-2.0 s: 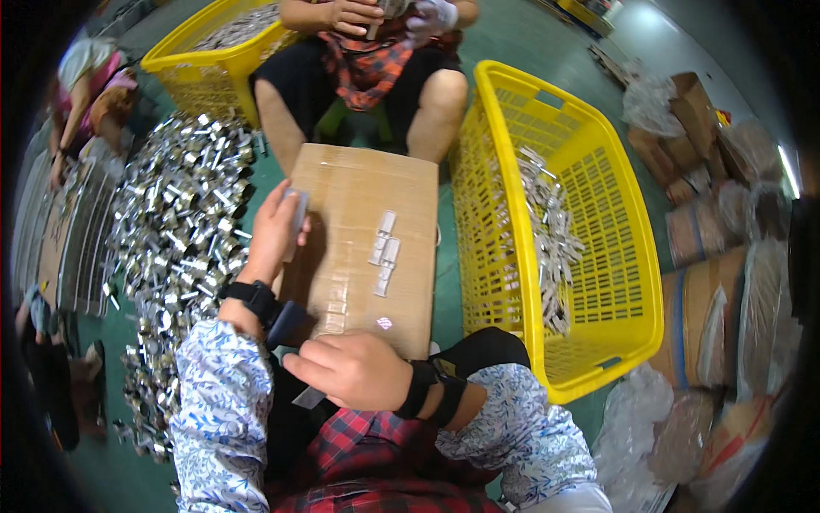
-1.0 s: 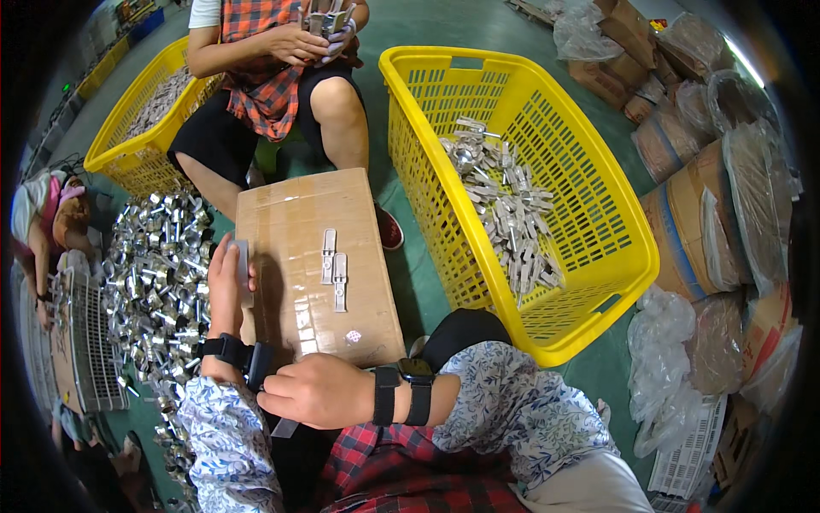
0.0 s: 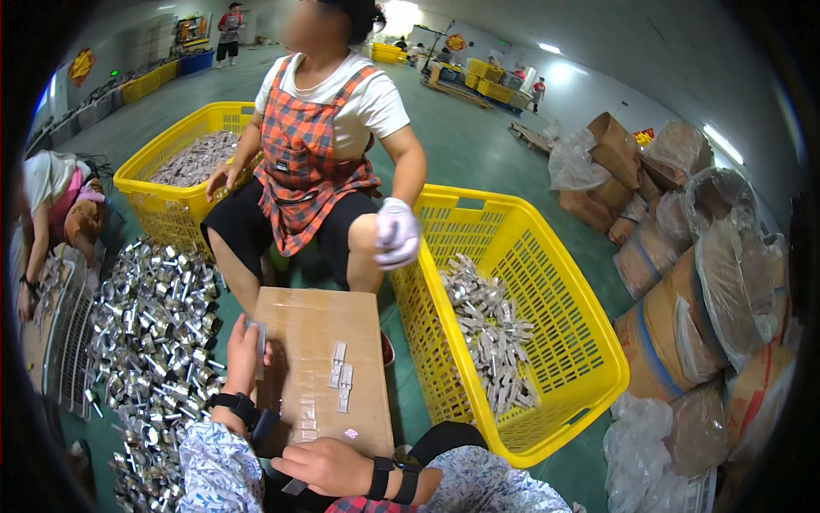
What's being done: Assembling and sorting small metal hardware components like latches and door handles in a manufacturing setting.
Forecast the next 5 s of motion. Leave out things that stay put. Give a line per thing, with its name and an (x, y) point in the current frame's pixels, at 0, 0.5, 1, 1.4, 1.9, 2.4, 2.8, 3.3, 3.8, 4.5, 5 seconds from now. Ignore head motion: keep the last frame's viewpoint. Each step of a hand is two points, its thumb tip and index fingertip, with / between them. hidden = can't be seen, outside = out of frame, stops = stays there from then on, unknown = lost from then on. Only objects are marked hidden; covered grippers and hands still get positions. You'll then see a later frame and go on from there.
roll of silver tape: (260, 349) (265, 338) (256, 337) (254, 331) (254, 335) (240, 345) (244, 451) (266, 481) (274, 484) (272, 487) (263, 486)
small flat cutting blade: (295, 487) (295, 487) (290, 490) (290, 488) (291, 482) (290, 458) (298, 460) (299, 475) (303, 480) (300, 482) (289, 475)
left hand: (256, 323)/(247, 311) (255, 318)/(246, 307) (248, 320)/(238, 309) (248, 320)/(241, 308) (248, 317)/(248, 306) (237, 340)/(236, 320) (235, 466)/(251, 465) (265, 486)/(244, 462) (267, 465)/(251, 446) (268, 479)/(252, 459) (258, 480)/(259, 465)
right hand: (302, 471)/(277, 458) (304, 470)/(271, 455) (299, 474)/(263, 461) (300, 474)/(264, 462) (301, 469)/(265, 459) (300, 450)/(284, 440) (312, 453)/(288, 443) (304, 462)/(282, 452) (310, 468)/(287, 458) (305, 476)/(294, 473) (294, 471)/(281, 471)

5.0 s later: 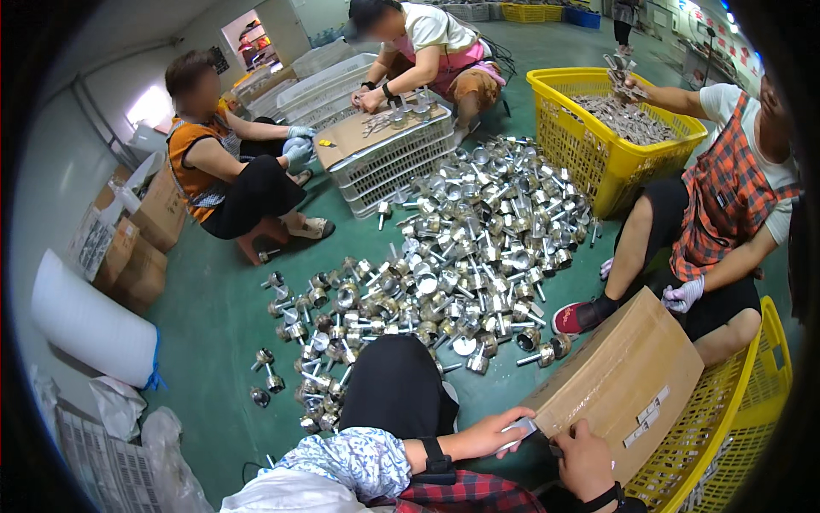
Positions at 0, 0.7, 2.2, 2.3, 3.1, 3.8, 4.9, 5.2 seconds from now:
roll of silver tape: (518, 433) (507, 443) (514, 441) (516, 441) (519, 447) (518, 450) (523, 447) (522, 445)
right hand: (563, 452)/(555, 442) (558, 452)/(552, 442) (568, 450)/(566, 441) (570, 450)/(568, 442) (577, 444)/(579, 430) (574, 433)/(579, 404) stops

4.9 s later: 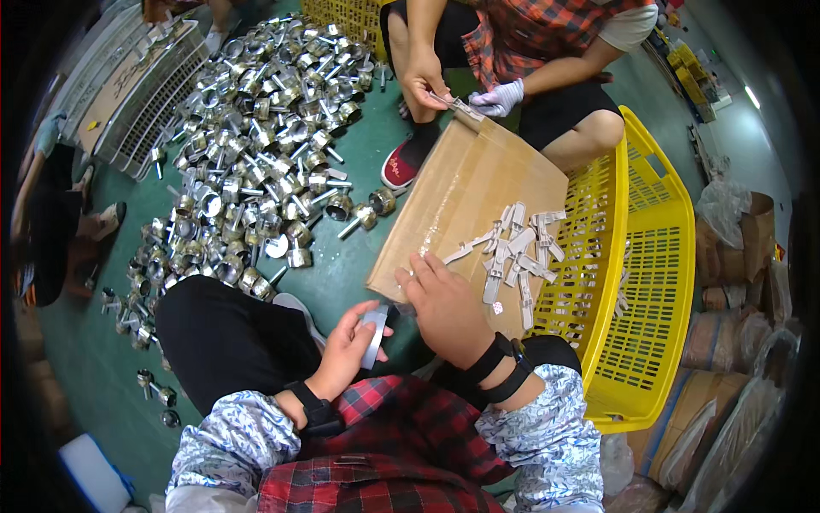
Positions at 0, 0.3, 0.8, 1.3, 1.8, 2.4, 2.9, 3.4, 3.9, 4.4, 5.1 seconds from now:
small flat cutting blade: (406, 309) (405, 308) (406, 308) (405, 308) (405, 307) (403, 305) (404, 305) (405, 305) (404, 300) (404, 296) (418, 292)
left hand: (373, 323)/(378, 303) (371, 321)/(377, 300) (370, 320)/(373, 293) (370, 321)/(373, 293) (369, 319)/(372, 293) (363, 317)/(367, 289) (364, 317)/(366, 288) (366, 319)/(367, 288) (374, 305)/(378, 295) (379, 297)/(384, 296) (379, 299)/(384, 296)

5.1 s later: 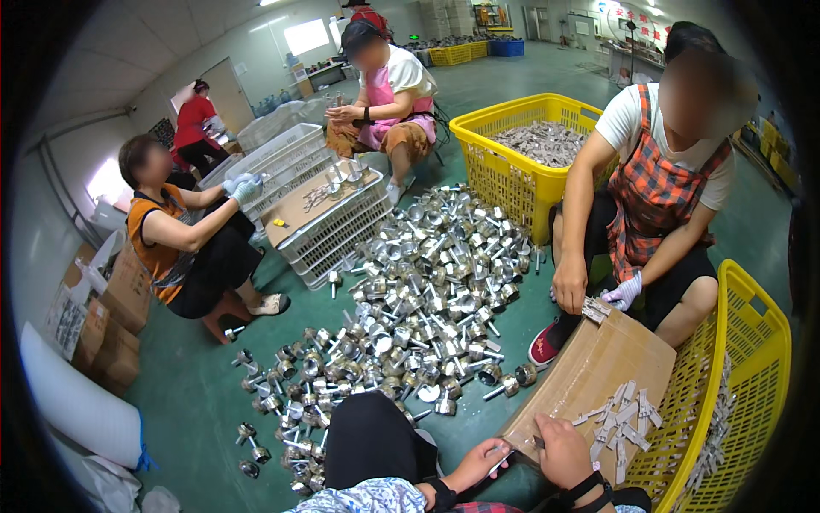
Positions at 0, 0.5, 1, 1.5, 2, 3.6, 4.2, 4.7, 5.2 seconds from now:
small flat cutting blade: (539, 442) (542, 441) (543, 441) (519, 456) stops
right hand: (546, 444)/(544, 418) (547, 443)/(545, 418) (547, 439)/(547, 414) (532, 460)/(531, 452) (530, 464)/(533, 459) stops

